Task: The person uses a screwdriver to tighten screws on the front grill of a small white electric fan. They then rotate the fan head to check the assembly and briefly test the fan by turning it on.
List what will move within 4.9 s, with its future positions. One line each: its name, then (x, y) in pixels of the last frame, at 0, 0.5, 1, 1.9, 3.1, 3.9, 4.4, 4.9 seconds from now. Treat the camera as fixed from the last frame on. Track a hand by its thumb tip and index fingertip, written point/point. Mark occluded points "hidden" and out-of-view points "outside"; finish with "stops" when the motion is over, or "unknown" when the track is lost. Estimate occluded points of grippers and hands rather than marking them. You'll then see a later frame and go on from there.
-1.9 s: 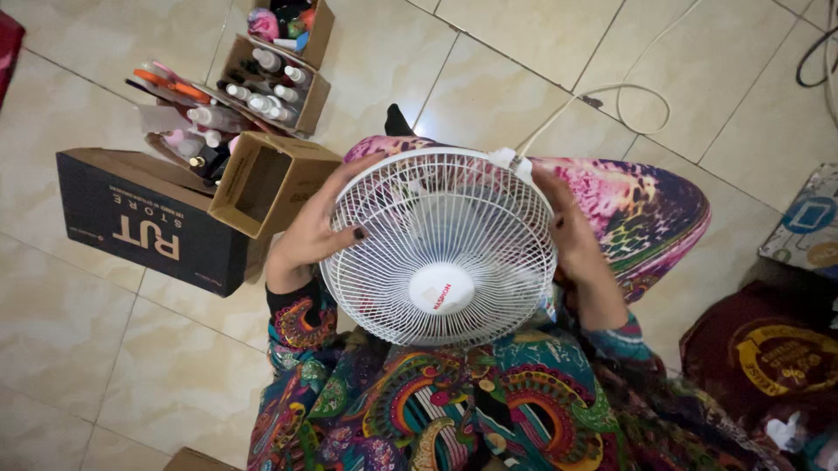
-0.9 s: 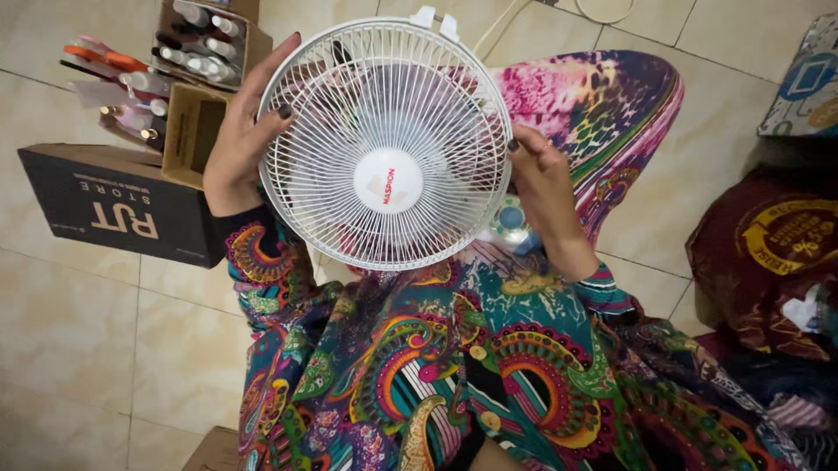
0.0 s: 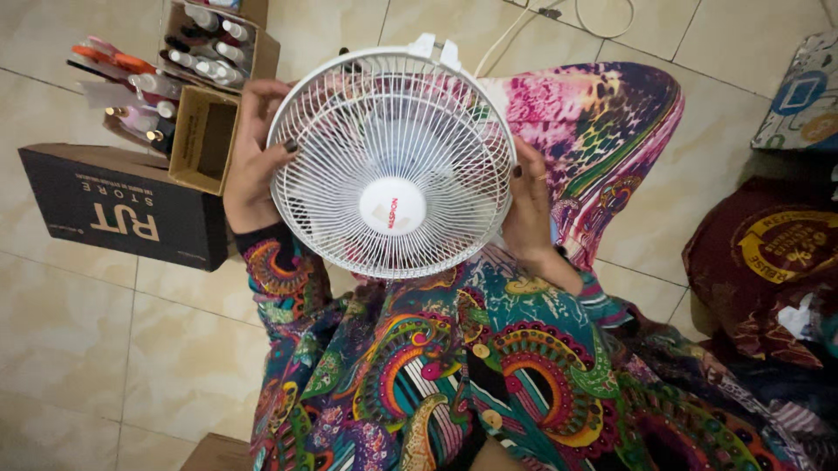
small white electric fan: (392, 166) (398, 139) (396, 140) (408, 133) (401, 142) (399, 138) (409, 130) (399, 142)
left hand: (291, 147)/(284, 85) (305, 85)/(313, 33) (207, 70)/(215, 34) (292, 214)/(284, 162) (297, 209)/(279, 169) (303, 203)/(281, 164) (376, 240)/(341, 201) (304, 225)/(300, 185)
right hand: (506, 170)/(507, 138) (529, 146)/(522, 106) (511, 130)/(504, 94) (529, 136)/(507, 117) (526, 146)/(521, 109) (481, 197)/(527, 106) (482, 201)/(525, 108) (474, 199)/(532, 114)

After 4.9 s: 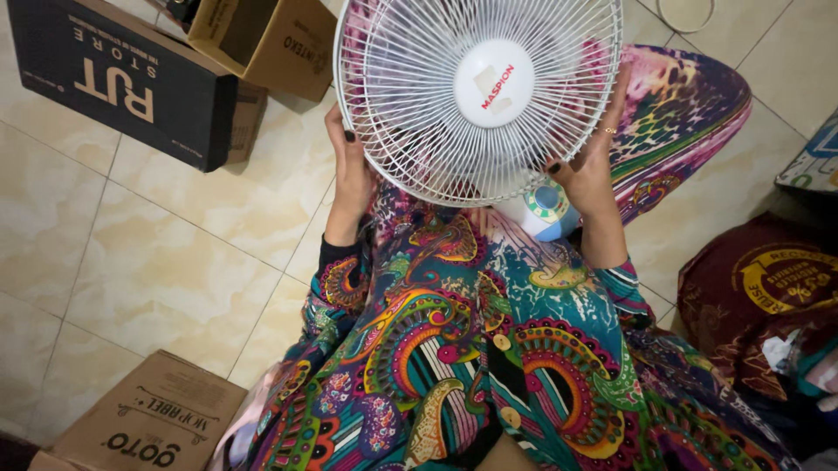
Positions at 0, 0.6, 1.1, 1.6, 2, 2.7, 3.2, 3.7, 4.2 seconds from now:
small white electric fan: (479, 72) (474, 67) (477, 49) (474, 57) (467, 50) (492, 49) (482, 74) (492, 66) (460, 114)
left hand: (350, 138)/(350, 96) (341, 122)/(327, 77) (335, 26)/(325, 5) (341, 5)/outside outside outside outside outside (372, 83)/outside
right hand: (539, 156)/(628, 80) (578, 125)/(618, 67) (584, 110)/(623, 53) (577, 124)/(623, 75) (572, 126)/(619, 76) (606, 88)/(632, 42) (550, 184)/(594, 117) (519, 193)/(606, 128) (580, 168)/(566, 140)

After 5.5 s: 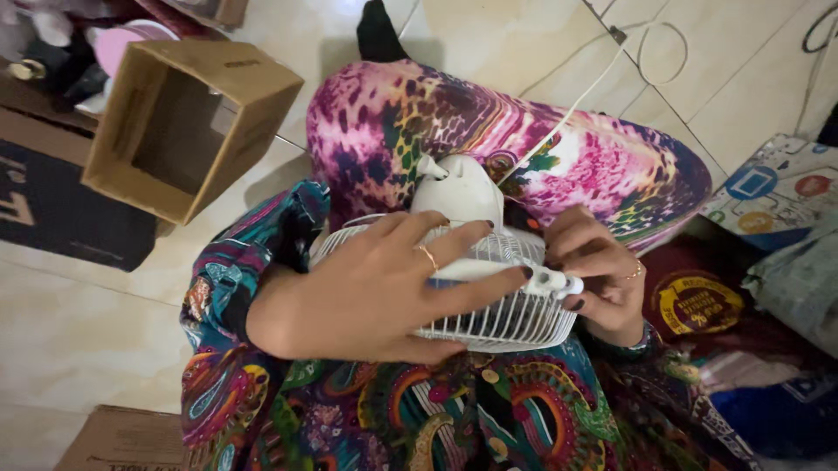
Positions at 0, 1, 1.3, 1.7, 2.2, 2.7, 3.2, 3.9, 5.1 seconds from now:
small white electric fan: (452, 262) (502, 343) (503, 336) (506, 317) (514, 273) (517, 267) (502, 278) (463, 254) (471, 268)
black and orange screwdriver: (521, 218) (521, 218) (521, 218) (521, 218) (521, 218) (521, 218) (549, 196) (647, 290) (604, 293)
left hand: (456, 345)/(523, 284) (568, 434)/(601, 404) (559, 417)/(607, 395) (472, 338)/(527, 279) (461, 303)/(512, 228) (461, 291)/(507, 217) (457, 301)/(506, 235) (393, 295)/(427, 241) (406, 302)/(453, 246)
right hand: (569, 303)/(563, 272) (631, 383)/(628, 377) (620, 375)/(627, 363) (577, 232)/(562, 208) (727, 18)/(723, 11) (638, 181)/(646, 170) (538, 196)/(544, 172) (628, 293)/(642, 268) (588, 272)/(602, 264)

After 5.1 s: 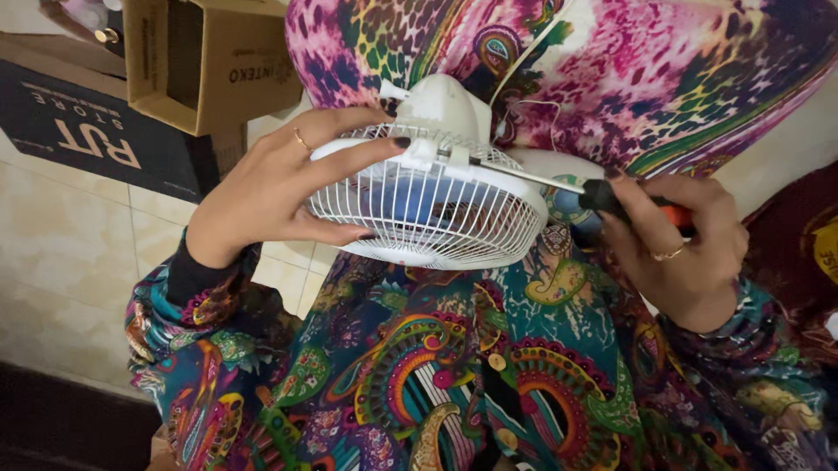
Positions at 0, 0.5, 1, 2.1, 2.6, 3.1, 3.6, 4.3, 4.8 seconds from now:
small white electric fan: (429, 187) (431, 186) (422, 189) (412, 210) (399, 192) (389, 183) (389, 179) (396, 180) (457, 160)
black and orange screwdriver: (589, 194) (586, 205) (585, 198) (607, 219) (610, 208) (612, 216) (609, 220) (620, 220) (626, 170)
left hand: (360, 232)/(392, 147) (363, 231)/(397, 148) (361, 232)/(397, 155) (418, 301)/(458, 216) (430, 251)/(445, 190) (424, 235)/(440, 186) (422, 234)/(440, 187) (428, 238)/(443, 181) (432, 214)/(446, 104)
right hand: (610, 210)/(616, 184) (624, 209)/(622, 176) (636, 202)/(620, 192) (666, 216)/(655, 207) (661, 234)/(665, 208) (661, 245)/(686, 215) (663, 257)/(693, 216) (672, 250)/(680, 224) (673, 189)/(677, 168)

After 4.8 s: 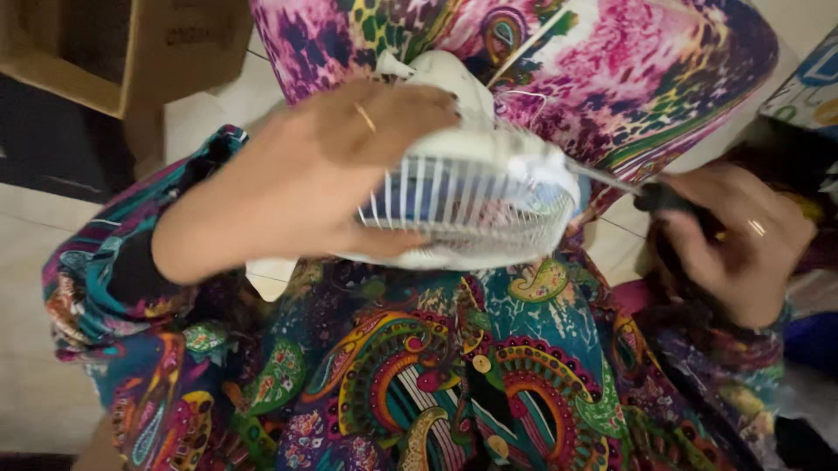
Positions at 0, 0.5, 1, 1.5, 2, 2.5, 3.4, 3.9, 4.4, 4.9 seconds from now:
small white electric fan: (452, 177) (475, 172) (456, 171) (443, 188) stops
black and orange screwdriver: (647, 196) (654, 134) (639, 122) (624, 132) (634, 128) (640, 122) (643, 126) (645, 123) (638, 117) (629, 111)
left hand: (420, 236)/(442, 114) (437, 164)/(473, 47) (437, 141)/(466, 11) (440, 154)/(458, 42) (440, 150)/(502, 24) (439, 145)/(511, 20) (438, 151)/(514, 26) (437, 151)/(522, 34) (439, 148)/(526, 27) (438, 147)/(525, 27)
right hand: (662, 205)/(666, 184) (672, 147)/(685, 133) (645, 154)/(675, 116) (628, 165)/(648, 133) (643, 155)/(664, 127) (647, 151)/(665, 117) (653, 150)/(691, 114) (658, 144)/(679, 115) (648, 141)/(659, 109) (660, 130)/(659, 108)

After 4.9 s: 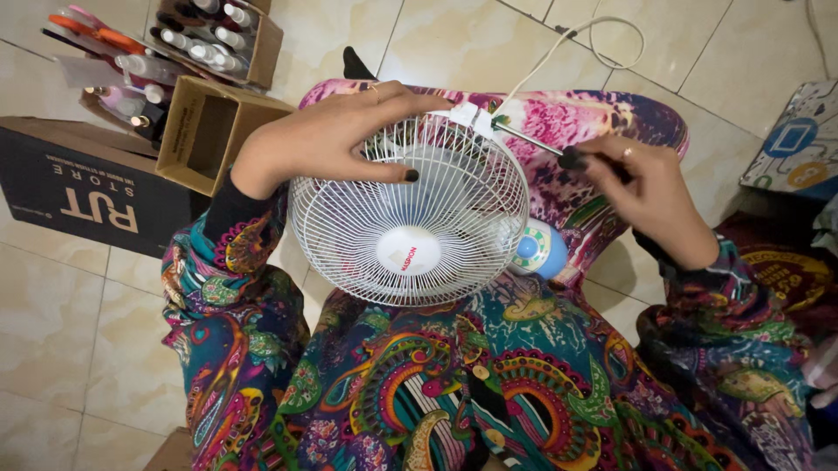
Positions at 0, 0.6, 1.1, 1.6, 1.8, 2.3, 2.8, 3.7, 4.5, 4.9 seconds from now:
black and orange screwdriver: (563, 156) (558, 171) (566, 158) (564, 165) (571, 161) (550, 173) (559, 168) (566, 176) (566, 166) (569, 173)
left hand: (405, 181)/(448, 101) (405, 184)/(448, 104) (403, 183)/(449, 103) (403, 183)/(449, 104) (403, 185)/(449, 106) (402, 186)/(449, 103) (403, 187)/(448, 106) (407, 193)/(453, 113) (404, 196)/(451, 116) (404, 201)/(452, 118)
right hand: (589, 167)/(586, 152) (576, 167)/(558, 176) (580, 178)/(591, 155) (588, 172)/(574, 159) (586, 185)/(587, 150) (571, 186)/(568, 179) (567, 186)/(577, 159) (581, 184)/(569, 173) (576, 183)/(577, 154) (578, 188)/(584, 154)

